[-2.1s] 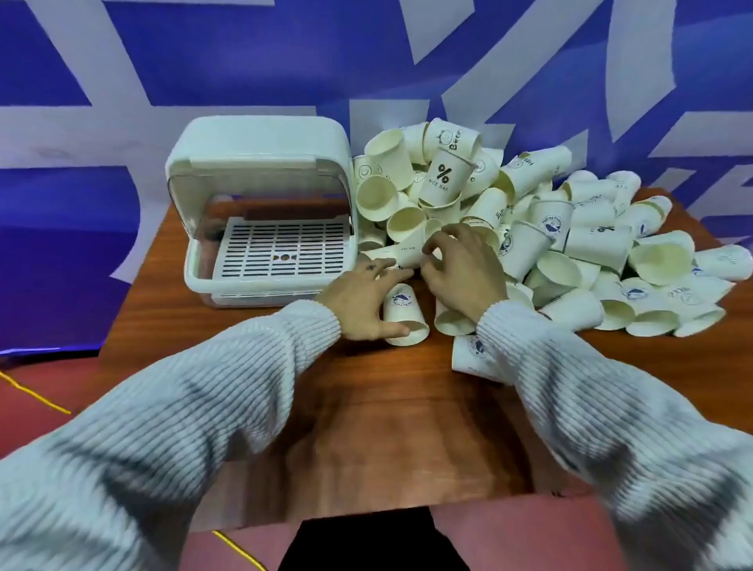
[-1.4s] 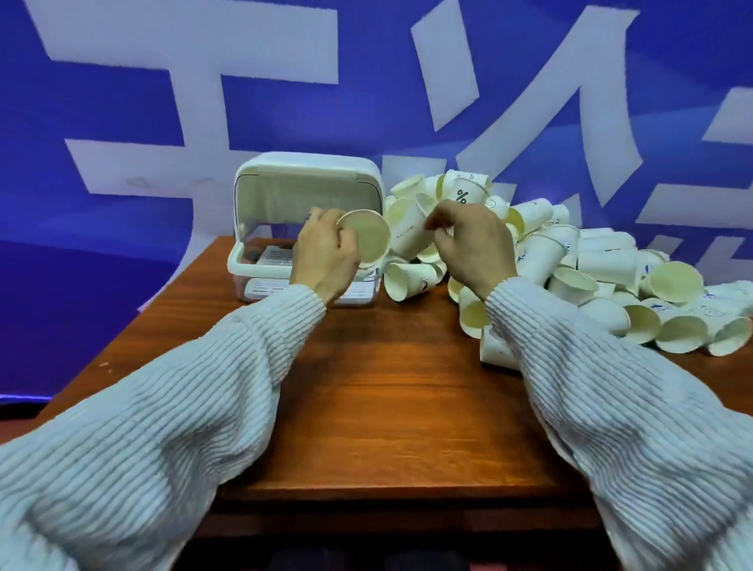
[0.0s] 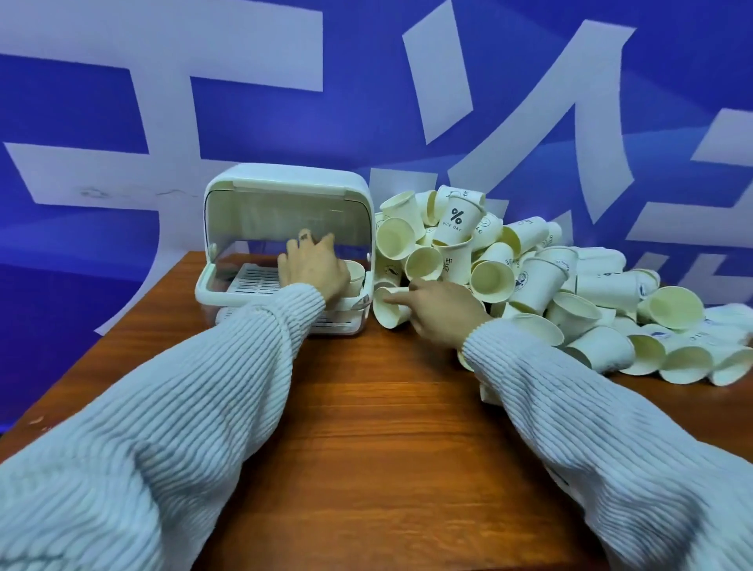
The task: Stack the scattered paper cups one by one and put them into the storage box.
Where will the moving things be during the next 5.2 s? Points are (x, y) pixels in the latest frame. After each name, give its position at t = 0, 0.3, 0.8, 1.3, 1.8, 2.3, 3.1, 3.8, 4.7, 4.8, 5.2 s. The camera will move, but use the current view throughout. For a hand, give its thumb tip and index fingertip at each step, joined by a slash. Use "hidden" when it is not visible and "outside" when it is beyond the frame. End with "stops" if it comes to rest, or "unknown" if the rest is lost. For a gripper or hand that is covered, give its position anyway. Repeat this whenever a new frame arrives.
paper cup with blue logo: (393, 306) (399, 285) (434, 291) (457, 299) (342, 221) (269, 224) (346, 271) (343, 276) hidden hidden hidden
paper cup with blue logo: (491, 392) (491, 392) (491, 392) (517, 388) (449, 267) (337, 267) hidden hidden hidden hidden hidden
paper cup with percent sign: (476, 346) (476, 346) (476, 346) (476, 346) (476, 346) (476, 346) (476, 346) (485, 346) (283, 223) (285, 225) (339, 232)
white paper cup: hidden hidden (535, 354) (535, 354) (535, 354) hidden hidden (541, 362) (330, 264) (331, 273) hidden
left hand: (335, 261)/(327, 241) (382, 279)/(385, 252) (440, 317)/(428, 298) (467, 326)/(448, 306) (343, 239)/(342, 235) (263, 235)/(264, 234) (356, 283)/(353, 278) (468, 325)/(470, 317) (248, 214)/(249, 202) (251, 214)/(252, 203) (309, 211)/(315, 205)
right hand: (410, 311)/(382, 295) (410, 297)/(409, 294) (522, 306)/(527, 314) (528, 373)/(559, 376) (471, 271)/(478, 253) (346, 262)/(331, 261) (435, 271)/(426, 258) (522, 342)/(540, 349) (352, 259)/(334, 256) (352, 272)/(334, 270) (393, 252)/(383, 242)

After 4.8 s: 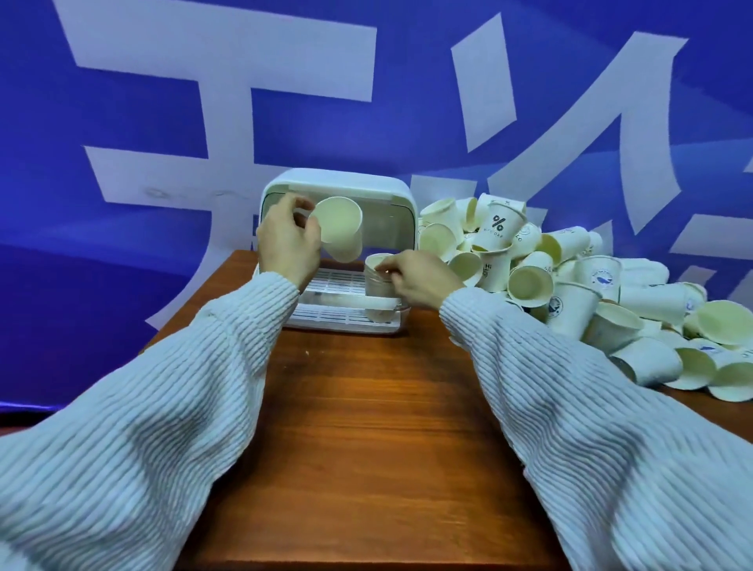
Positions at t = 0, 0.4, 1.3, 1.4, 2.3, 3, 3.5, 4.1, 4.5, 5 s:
paper cup with percent sign: (339, 227) (387, 235) (385, 266) (385, 266) hidden hidden hidden hidden hidden hidden
white paper cup: hidden hidden (585, 362) (577, 351) (329, 225) (394, 260) (388, 255) (388, 255) (388, 255) hidden
paper cup with blue logo: (571, 310) (571, 310) (570, 316) (575, 307) (383, 255) hidden hidden hidden hidden hidden
paper cup with blue logo: (438, 239) (438, 239) (438, 239) (438, 239) (438, 239) (438, 239) (438, 239) (435, 222) (358, 184) (351, 206)
paper cup with black print: (467, 268) (467, 268) (467, 268) (467, 268) (467, 268) (467, 268) (467, 268) (480, 254) (420, 216) (380, 255)
left hand: (308, 216)/(310, 206) (360, 214)/(365, 209) (566, 361)/(545, 351) (555, 352)/(540, 359) (320, 221)/(319, 229) (418, 280)/(400, 262) (435, 289)/(433, 274) (445, 258)/(441, 252) (338, 197)/(348, 184) (329, 211)/(334, 183)
right hand: (397, 274)/(379, 272) (439, 256)/(428, 246) (593, 309)/(579, 305) (600, 304)/(587, 306) (399, 249)/(379, 245) (496, 257)/(487, 250) (466, 285)/(461, 278) (503, 251)/(491, 246) (449, 201)/(448, 195) (403, 246)/(394, 247)

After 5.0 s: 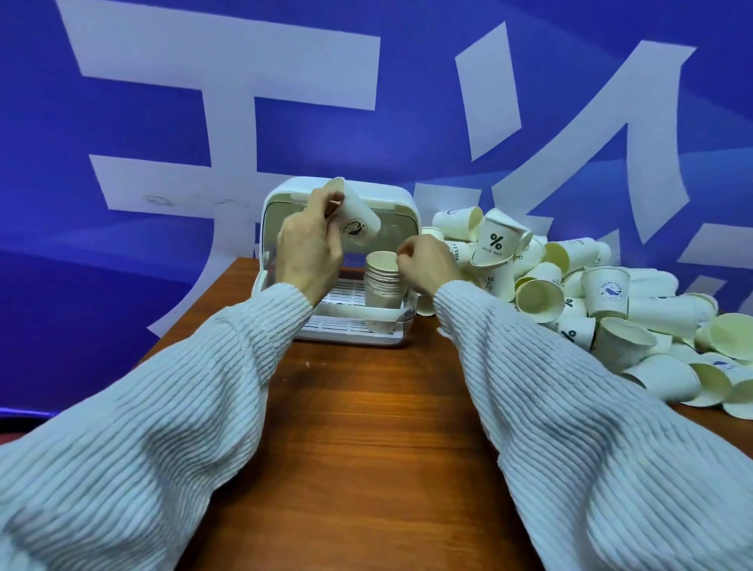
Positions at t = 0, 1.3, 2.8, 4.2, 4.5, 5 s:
paper cup with blue logo: (353, 215) (383, 263) hidden hidden hidden hidden
white paper cup: hidden (516, 329) (343, 214) (389, 255) stops
paper cup with Deer print: (540, 294) (542, 295) (414, 225) hidden hidden hidden
paper cup with black lettering: hidden (499, 282) (499, 282) hidden (456, 331) (397, 310)
paper cup with percent sign: (497, 240) (497, 240) (497, 240) (497, 240) (474, 272) (440, 320)
left hand: (330, 221)/(336, 192) (505, 353)/(498, 320) (314, 208)/(313, 204) unknown
right hand: (406, 256)/(397, 256) (560, 313)/(554, 292) (444, 220)/(441, 204) unknown

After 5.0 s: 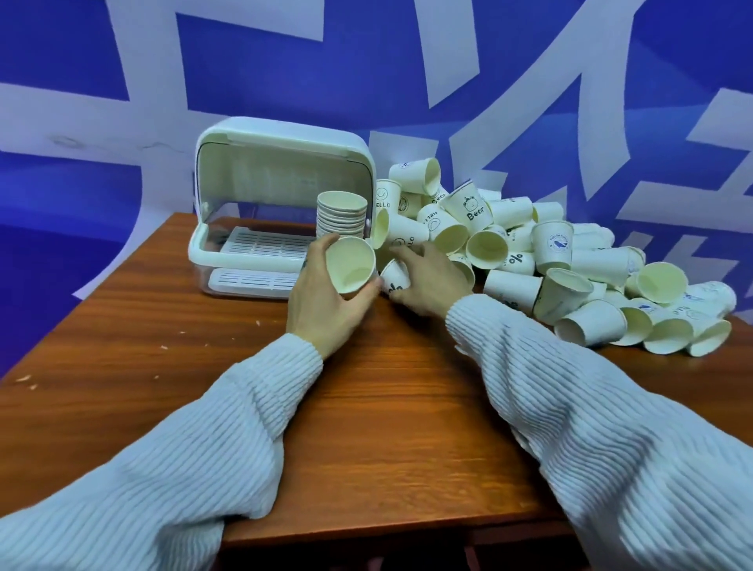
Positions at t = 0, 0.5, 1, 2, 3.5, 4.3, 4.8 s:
paper cup with black lettering: (351, 264) (304, 235) (305, 234) (350, 201) hidden hidden hidden
paper cup with percent sign: (397, 276) (366, 141) (338, 206) hidden hidden hidden hidden
paper cup with HELLO smiley: hidden hidden hidden (393, 288) (290, 166) (339, 152) (338, 189)
paper cup with blue logo: hidden hidden hidden hidden (380, 155) (347, 204) hidden
left hand: (380, 279)/(337, 236) (322, 232)/(275, 207) (319, 227)/(274, 204) (370, 224)/(352, 176) (283, 193)/(286, 179) (329, 155)/(346, 132) (331, 223)/(345, 184)
right hand: (389, 295)/(396, 249) (386, 148)/(384, 155) (334, 221)/(352, 230) (405, 290)/(384, 252) (417, 151)/(411, 137) (371, 191)/(354, 195) (382, 195)/(381, 193)

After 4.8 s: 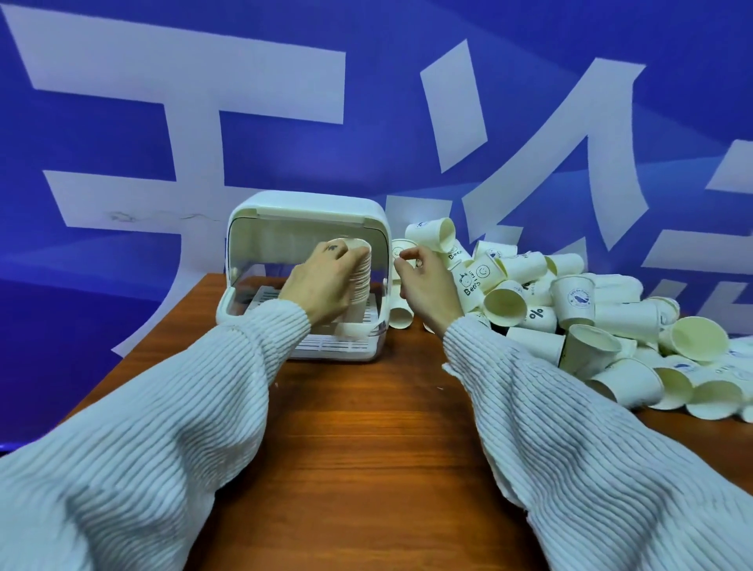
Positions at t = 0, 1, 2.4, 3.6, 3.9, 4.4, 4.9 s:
paper cup with HELLO smiley: (355, 253) (363, 240) stops
paper cup with Deer print: (468, 279) (468, 279) (426, 326) (368, 301) (365, 302) stops
white paper cup: hidden (468, 333) (453, 288) hidden hidden hidden hidden
white paper cup: (552, 351) (552, 351) (552, 351) (552, 351) (552, 351) (552, 351) (566, 370)
paper cup with blue logo: (626, 385) (626, 385) (626, 385) (626, 385) (626, 385) (626, 385) (646, 401)
left hand: (349, 284)/(362, 248) (414, 298)/(416, 269) (450, 343)/(406, 285) (387, 293)/(351, 288) (410, 315)/(394, 289) (565, 394)/(565, 352) (555, 391)/(556, 346)
right hand: (397, 258)/(396, 256) (466, 321)/(458, 315) (467, 289)/(464, 292) (431, 307)/(422, 300) (494, 309)/(485, 298) (657, 367)/(650, 347) (664, 395)/(663, 374)

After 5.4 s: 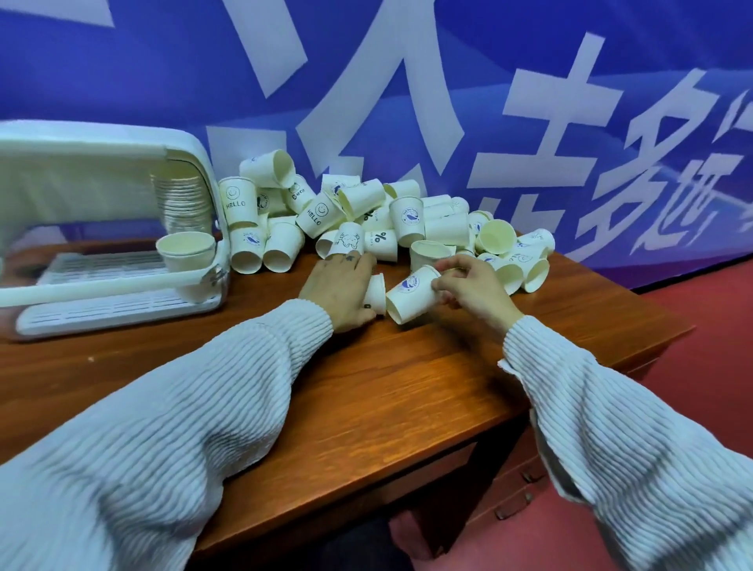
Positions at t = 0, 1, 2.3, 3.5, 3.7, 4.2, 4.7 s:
white paper cup: (372, 294) (69, 209) (175, 242) hidden hidden hidden hidden
paper cup with blue logo: (413, 294) (160, 238) hidden hidden hidden hidden hidden
paper cup with animal drawing: (345, 241) (345, 241) (326, 280) (91, 195) (152, 183) (176, 238) (176, 238)
white paper cup: (428, 254) (428, 254) (424, 256) (169, 247) hidden hidden hidden
left hand: (376, 312)/(369, 268) (99, 201)/(14, 169) (323, 312)/(313, 237) (128, 206)/(46, 166) (179, 200)/(121, 151) (215, 271)/(187, 235) (225, 283)/(202, 238)
right hand: (438, 286)/(435, 272) (196, 233)/(173, 234) (360, 253)/(355, 250) (200, 226)/(173, 225) (225, 225)/(205, 227) (261, 256)/(252, 236) (229, 281)/(233, 240)

